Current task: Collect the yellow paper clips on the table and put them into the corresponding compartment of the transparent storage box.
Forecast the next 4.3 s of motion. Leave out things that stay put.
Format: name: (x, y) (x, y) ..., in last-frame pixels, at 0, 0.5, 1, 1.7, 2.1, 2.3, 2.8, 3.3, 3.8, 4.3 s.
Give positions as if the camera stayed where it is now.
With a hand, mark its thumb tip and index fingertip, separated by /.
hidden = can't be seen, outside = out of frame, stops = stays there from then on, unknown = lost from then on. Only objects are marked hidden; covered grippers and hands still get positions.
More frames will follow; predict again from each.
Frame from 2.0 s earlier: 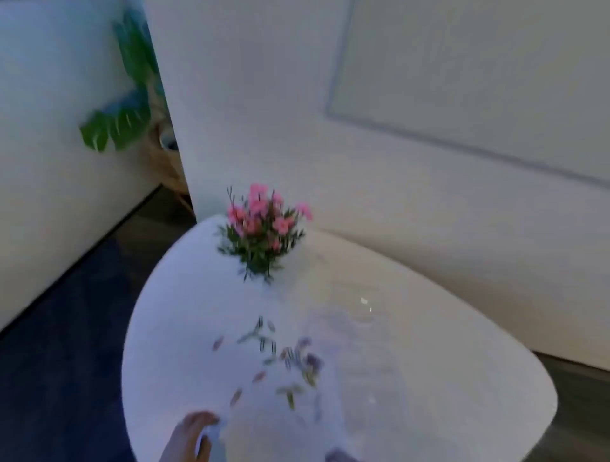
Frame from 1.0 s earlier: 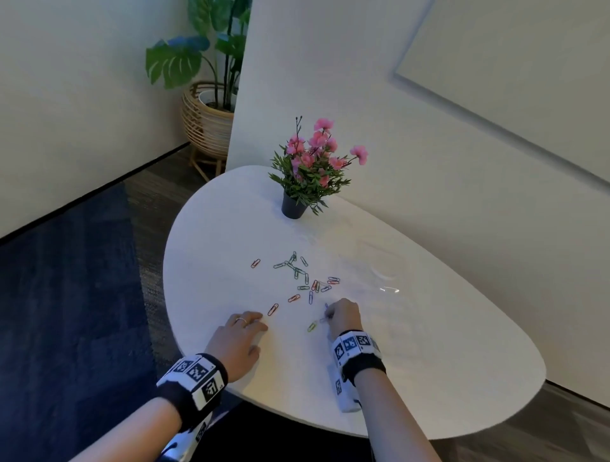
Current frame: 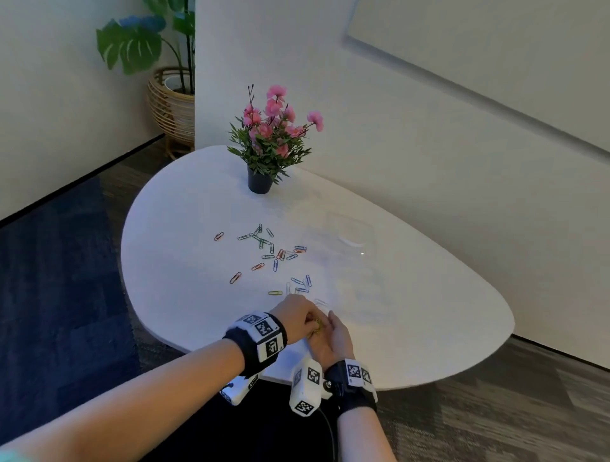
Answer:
bunch of yellow paper clips: (317, 326) (315, 322) (310, 306) (280, 298) (272, 297) (271, 298) (278, 303) stops
bunch of blue paper clips: hidden hidden (298, 300) (285, 289) (282, 290) (282, 290) (290, 295) (291, 294) (303, 291) (314, 289)
left hand: (315, 322)/(324, 320) (310, 313)/(309, 309) (281, 289)/(289, 298) (274, 282)/(290, 286) (273, 283)/(286, 287) (272, 284)/(286, 288) (279, 286)/(296, 291) (289, 290)/(299, 295) (276, 290)/(291, 300) (273, 287)/(293, 296)
right hand: (329, 312)/(305, 308) (329, 313)/(303, 306) (314, 296)/(301, 290) (309, 280)/(302, 271) (360, 288)/(351, 281) (355, 298)/(350, 289) (319, 291)/(315, 285) (301, 295)/(301, 289) (282, 303)/(283, 290) (317, 281)/(314, 276)

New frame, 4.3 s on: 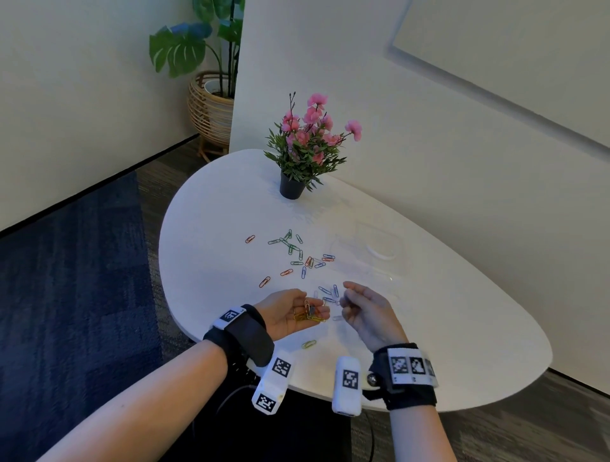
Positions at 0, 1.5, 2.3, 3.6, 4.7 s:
bunch of yellow paper clips: (307, 315) (303, 314) (302, 315) (303, 318) (304, 302)
bunch of blue paper clips: (345, 301) hidden (411, 321) (381, 352) (381, 352)
left hand: (304, 296)/(323, 307) (310, 299)/(323, 301) (303, 299)/(318, 303) (306, 303)/(319, 305) (303, 288)/(321, 290)
right hand: (348, 293)/(346, 288) (315, 301)/(315, 304) (409, 314)/(404, 309) (397, 339)/(390, 336) (337, 299)/(333, 294)

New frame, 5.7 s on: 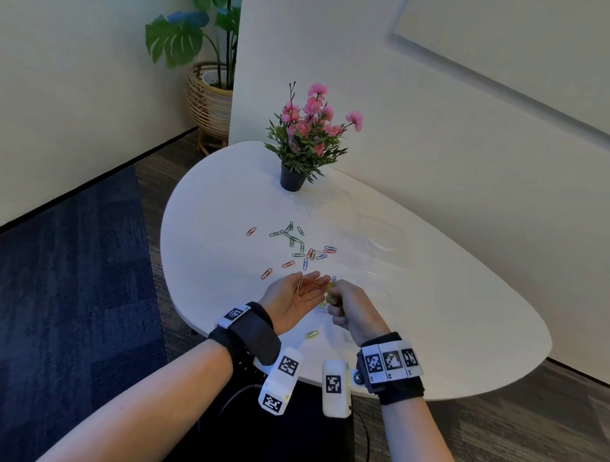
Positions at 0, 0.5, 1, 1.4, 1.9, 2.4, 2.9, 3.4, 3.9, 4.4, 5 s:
bunch of yellow paper clips: (329, 289) (375, 291) (387, 288) (370, 289) stops
red paper clip: hidden hidden hidden hidden (319, 291) (348, 290) (375, 288) (405, 300) stops
left hand: (301, 276)/(322, 279) (300, 278)/(320, 280) (298, 278)/(318, 280) (298, 279)/(318, 281) (308, 283)/(332, 288) (308, 289)/(327, 295) (316, 292)/(328, 293) (307, 281)/(327, 293) (312, 283)/(337, 308) (281, 295)/(289, 296) (270, 323)/(274, 297)
right hand: (333, 291)/(336, 293) (369, 286)/(372, 297) (383, 284)/(374, 283) (369, 274)/(365, 274) (318, 289)/(316, 283) (310, 297)/(310, 289) (368, 289)/(370, 284) (395, 286)/(398, 283) (320, 310)/(314, 303) (366, 328)/(364, 325) (358, 339)/(348, 317)

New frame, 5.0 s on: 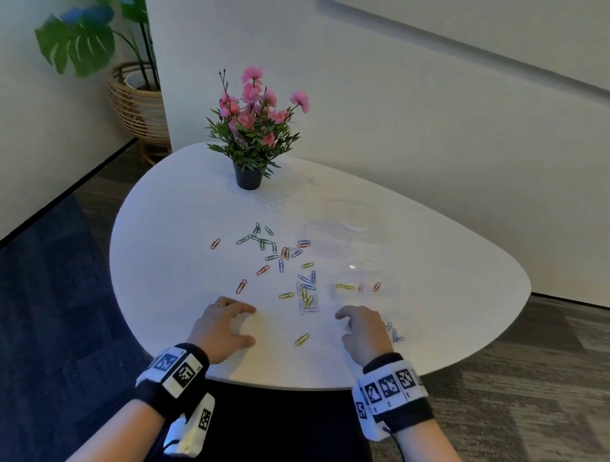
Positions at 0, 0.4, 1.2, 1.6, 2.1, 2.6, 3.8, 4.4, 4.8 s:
transparent storage box: (367, 309) (367, 309) (367, 309) (367, 309) (367, 309) (367, 309) (367, 309) (367, 309) (389, 317)
left hand: (255, 339)/(255, 309) (254, 339)/(254, 309) (254, 339)/(253, 309) (255, 340)/(253, 310) (254, 338)/(253, 309) (254, 338)/(253, 309) (256, 333)/(253, 309) (325, 306)/(331, 292) (323, 308)/(328, 292)
right hand: (351, 331)/(336, 311) (311, 303)/(313, 294) (300, 300)/(298, 296) (327, 293)/(312, 292) (379, 295)/(371, 293) (394, 278)/(386, 277) (366, 347)/(369, 341) (386, 305)/(371, 295) (379, 308)/(366, 292)

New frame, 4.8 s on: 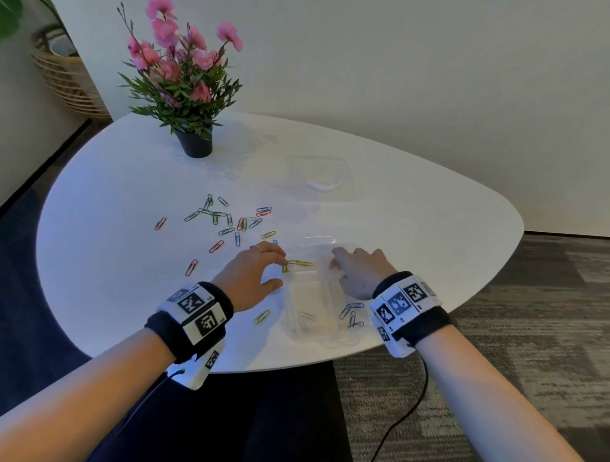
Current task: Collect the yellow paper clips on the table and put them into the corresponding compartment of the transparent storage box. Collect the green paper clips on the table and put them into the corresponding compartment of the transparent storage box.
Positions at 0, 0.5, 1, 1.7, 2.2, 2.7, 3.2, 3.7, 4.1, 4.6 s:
transparent storage box: (326, 291) (338, 290) (337, 274) (342, 265) stops
bunch of green paper clips: (212, 213) (212, 213) (212, 213) (212, 213) (212, 213) (212, 213) (212, 213) (201, 208) (199, 214) (216, 235)
left hand: (281, 281)/(288, 262) (252, 314)/(260, 298) (268, 317)/(264, 306) (274, 291)/(269, 286) (242, 306)/(242, 298) (236, 309)/(235, 298) (203, 316)/(207, 300) (176, 323)/(171, 282) (176, 322)/(170, 281) (168, 269)/(169, 265)
right hand: (347, 273)/(334, 256) (369, 280)/(359, 274) (364, 275)/(370, 276) (281, 283)/(278, 284) (378, 237)/(368, 237) (376, 242)/(370, 246) (268, 254)/(272, 239) (199, 228)/(197, 203) (199, 219)/(203, 220) (214, 234)/(215, 233)

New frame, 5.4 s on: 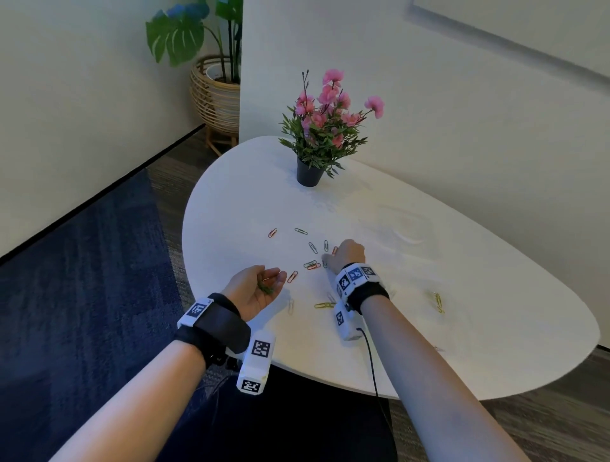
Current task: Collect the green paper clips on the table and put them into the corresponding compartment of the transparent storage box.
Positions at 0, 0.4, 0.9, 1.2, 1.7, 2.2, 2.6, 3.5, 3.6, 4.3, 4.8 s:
bunch of green paper clips: (266, 287) (262, 287) (270, 290) (279, 288) (256, 283) (258, 287) (259, 288) (292, 291) (295, 290) (367, 285) (409, 285)
left hand: (263, 268)/(277, 271) (261, 267)/(274, 270) (270, 269)/(287, 273) (272, 267)/(294, 272) (251, 268)/(268, 269) (255, 273)/(272, 274) (255, 273)/(272, 274) (290, 276)/(310, 278) (292, 277)/(307, 279) (369, 272)/(381, 280) (411, 276)/(411, 277)
right hand: (326, 257)/(338, 259) (332, 261)/(328, 262) (323, 258)/(320, 258) (298, 255)/(291, 255) (309, 259)/(321, 259) (308, 260)/(307, 260) (316, 261)/(316, 265) (297, 290)/(292, 278) (314, 287)/(310, 277) (455, 330)/(468, 325) (448, 345)/(453, 346)

